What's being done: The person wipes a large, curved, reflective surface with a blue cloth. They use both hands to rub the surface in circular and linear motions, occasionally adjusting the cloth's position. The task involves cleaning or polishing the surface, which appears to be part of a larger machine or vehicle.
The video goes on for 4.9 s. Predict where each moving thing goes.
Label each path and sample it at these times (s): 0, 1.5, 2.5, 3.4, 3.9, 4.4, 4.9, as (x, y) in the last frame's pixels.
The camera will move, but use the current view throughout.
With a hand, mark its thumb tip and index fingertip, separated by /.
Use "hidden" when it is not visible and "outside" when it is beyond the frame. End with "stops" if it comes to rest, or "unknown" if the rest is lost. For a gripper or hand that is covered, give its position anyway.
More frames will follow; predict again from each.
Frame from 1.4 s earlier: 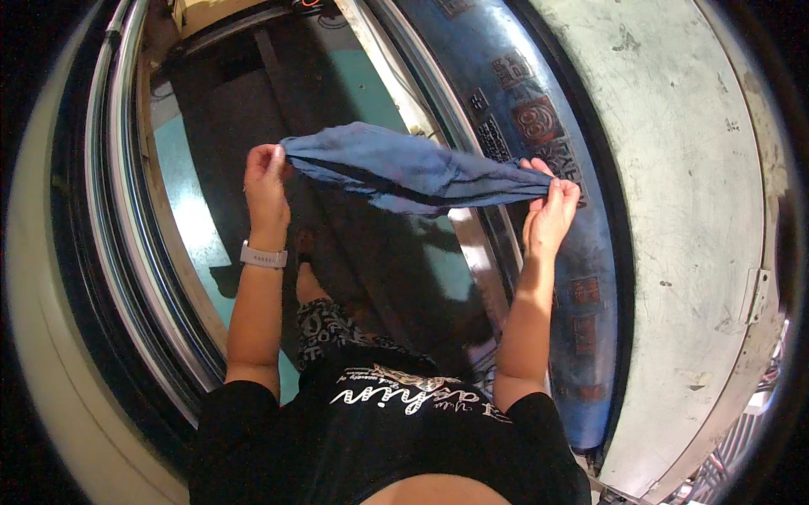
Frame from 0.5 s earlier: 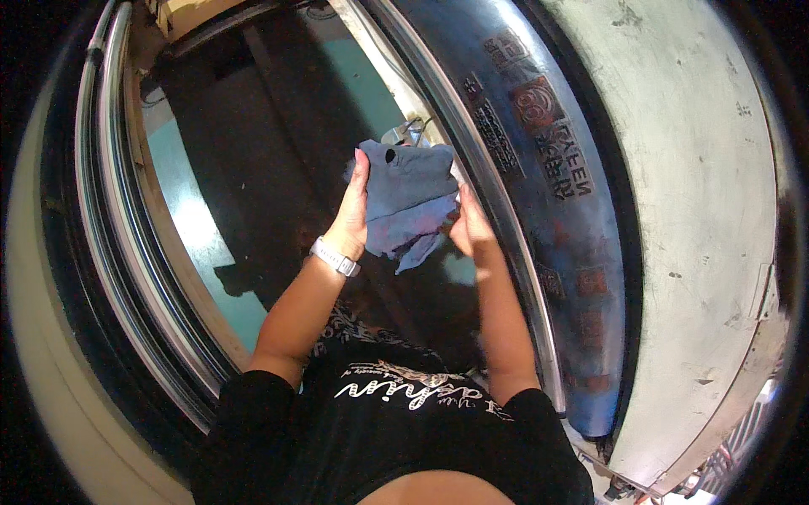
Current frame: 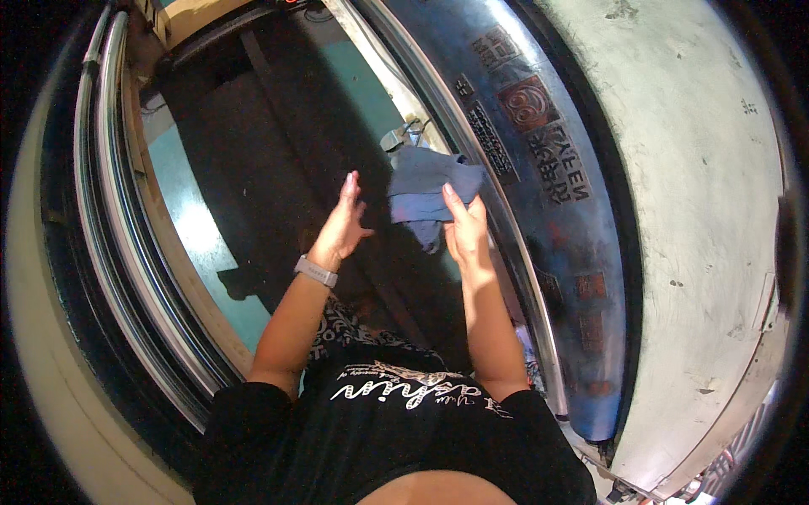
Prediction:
blue cloth: (430, 189) (515, 67) (549, 234) (466, 31) (513, 92) (517, 91) (444, 71)
left hand: (346, 177)/(354, 175) (512, 82)/(534, 63) (550, 244)/(557, 233) (471, 59)/(492, 34) (518, 127)/(534, 119) (523, 124)/(530, 115) (440, 107)/(463, 94)
right hand: (447, 186)/(445, 173) (432, 297)/(430, 290) (421, 323)/(420, 317) (414, 326)/(412, 321) (396, 304)/(396, 298) (372, 274)/(374, 268) (348, 255)/(351, 250)

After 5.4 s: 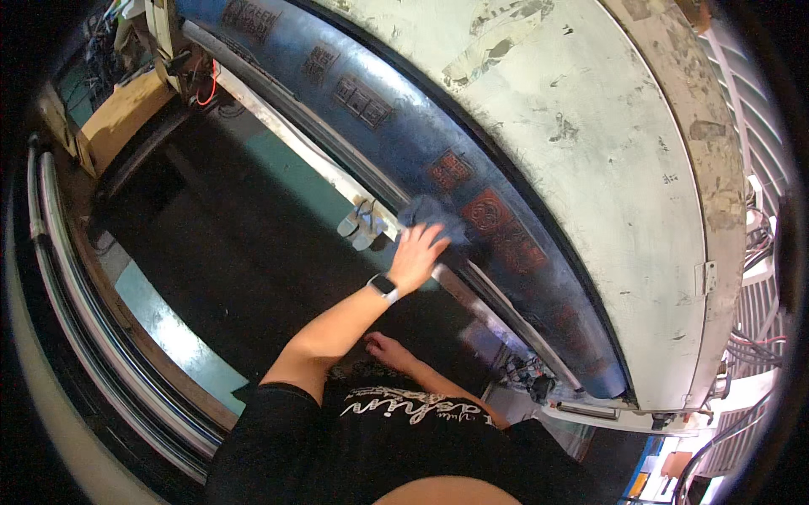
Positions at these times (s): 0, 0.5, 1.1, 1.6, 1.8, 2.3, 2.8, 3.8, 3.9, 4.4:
blue cloth: (431, 222) (442, 146) (444, 156) (379, 128) (333, 83) (303, 69) (304, 68) (325, 69) (319, 61) (319, 70)
left hand: (431, 256)/(447, 240) (446, 183)/(448, 144) (458, 187)/(467, 166) (395, 153)/(403, 137) (347, 108)/(352, 90) (324, 89)/(323, 70) (324, 88)/(325, 68) (332, 94)/(341, 67) (324, 87)/(333, 60) (317, 88)/(328, 67)
right hand: (367, 354)/(364, 344) (381, 349)/(380, 342) (377, 336)/(377, 330) (359, 335)/(358, 330) (363, 327)/(363, 323) (375, 337)/(375, 331) (365, 332)/(365, 326) (328, 320)/(329, 316) (327, 314)/(328, 310) (314, 311)/(315, 309)

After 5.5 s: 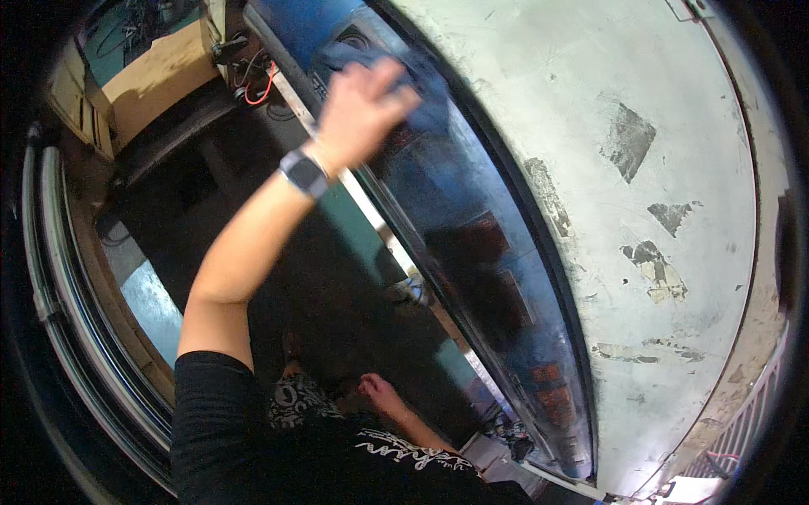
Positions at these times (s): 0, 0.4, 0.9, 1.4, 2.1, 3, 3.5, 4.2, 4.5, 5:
blue cloth: (386, 86) (431, 141) (425, 149) (396, 104) (313, 15) (286, 42) (355, 100) (345, 75) (401, 135) (420, 221)
left hand: (381, 104)/(406, 87) (417, 172)/(452, 161) (398, 173)/(439, 151) (378, 131)/(414, 114) (317, 47)/(337, 14) (302, 65)/(302, 34) (352, 132)/(374, 110) (363, 113)/(369, 73) (410, 166)/(437, 150) (416, 262)/(446, 244)
right hand: (363, 383)/(361, 380) (360, 388)/(359, 382) (352, 383)/(350, 375) (333, 376)/(332, 369) (337, 376)/(336, 367) (342, 378)/(340, 369) (342, 382)/(341, 370) (349, 383)/(350, 372) (360, 376)/(360, 365) (349, 361)/(348, 350)

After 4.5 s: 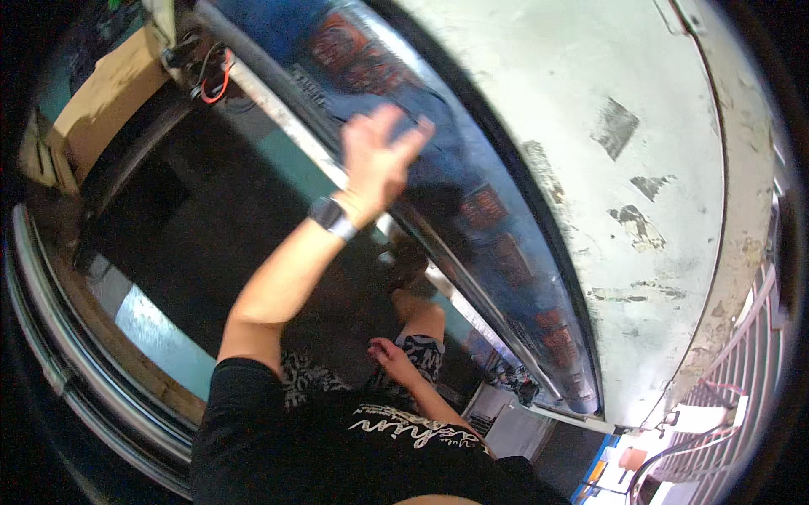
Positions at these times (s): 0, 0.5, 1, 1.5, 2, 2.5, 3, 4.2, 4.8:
blue cloth: (392, 120) (416, 198) (355, 229) (342, 228) (328, 227) (328, 235) (327, 236) (297, 58) (354, 126)
left hand: (403, 148)/(429, 131) (417, 236)/(445, 216) (343, 226)/(331, 196) (301, 207)/(334, 199) (300, 205)/(317, 200) (303, 212)/(317, 208) (303, 213)/(318, 208) (332, 88)/(326, 51) (381, 167)/(381, 128)
right hand: (374, 351)/(372, 341) (362, 338)/(358, 328) (366, 330)/(361, 321) (398, 311)/(394, 305) (424, 302)/(431, 289) (414, 309)/(433, 294) (417, 310)/(438, 294) (429, 327)/(451, 313) (431, 313)/(449, 299)

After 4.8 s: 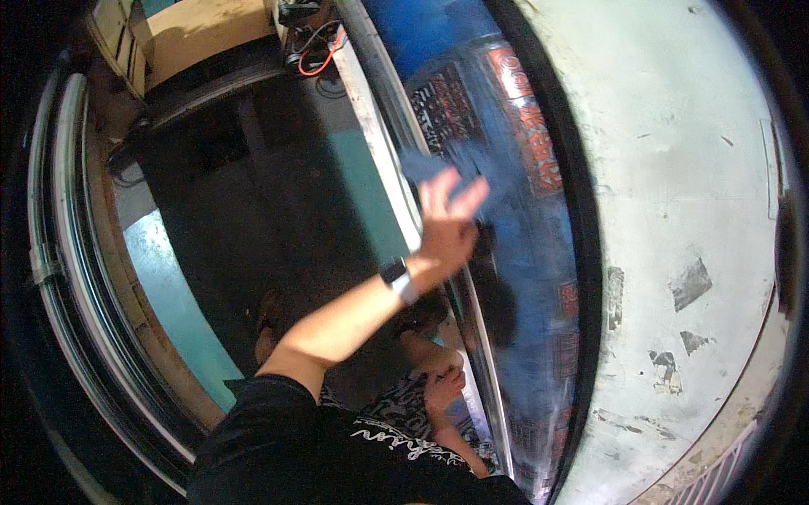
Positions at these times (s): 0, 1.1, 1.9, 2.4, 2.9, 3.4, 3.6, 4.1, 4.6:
blue cloth: (458, 177) (467, 207) (409, 72) (394, 67) (436, 136) (481, 257) (475, 126) (477, 124) (475, 110)
left hand: (464, 228)/(484, 192) (464, 257)/(488, 223) (416, 118)/(411, 78) (414, 120)/(410, 78) (430, 192)/(440, 150) (471, 285)/(501, 268) (473, 189)/(498, 154) (477, 186)/(504, 146) (451, 164)/(477, 128)
right hand: (434, 372)/(456, 366) (426, 376)/(452, 374) (428, 379)/(453, 375) (431, 372)/(457, 369) (432, 375)/(455, 370) (426, 376)/(453, 371) (423, 378)/(449, 376) (421, 372)/(447, 373) (416, 374)/(443, 375)

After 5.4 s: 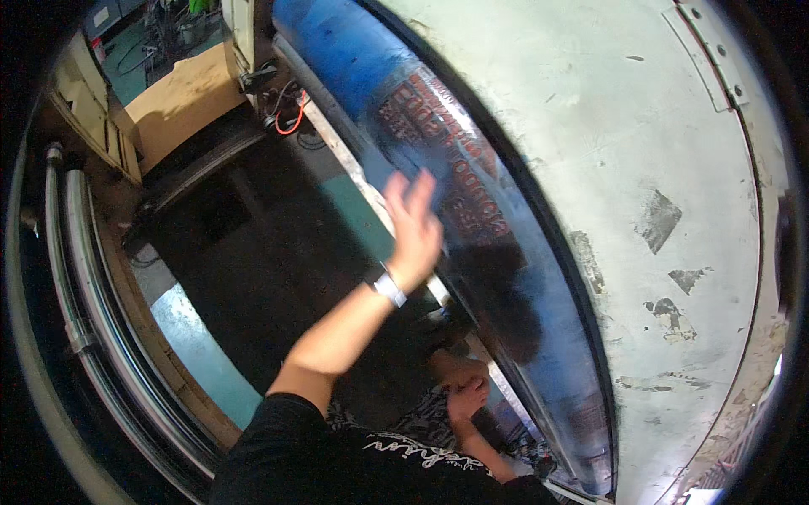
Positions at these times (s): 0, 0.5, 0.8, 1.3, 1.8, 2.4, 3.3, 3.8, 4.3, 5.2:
blue cloth: (407, 170) (441, 309) (472, 372) (509, 445) (501, 467) (565, 470) (594, 464) (600, 466) stops
left hand: (423, 217)/(426, 175) (427, 309)/(443, 281) (472, 369)/(484, 358) (532, 407)/(546, 403) (689, 353)/(716, 359) (687, 351)/(718, 357) (686, 338)/(720, 338) (685, 334)/(720, 332) (685, 343)/(718, 345) unknown
right hand: (455, 382)/(481, 375) (453, 372)/(472, 364) (466, 382)/(465, 376) (515, 463)/(525, 432) (503, 489)/(515, 473) (569, 489)/(569, 483) (594, 462)/(598, 469) (600, 461)/(605, 466) stops

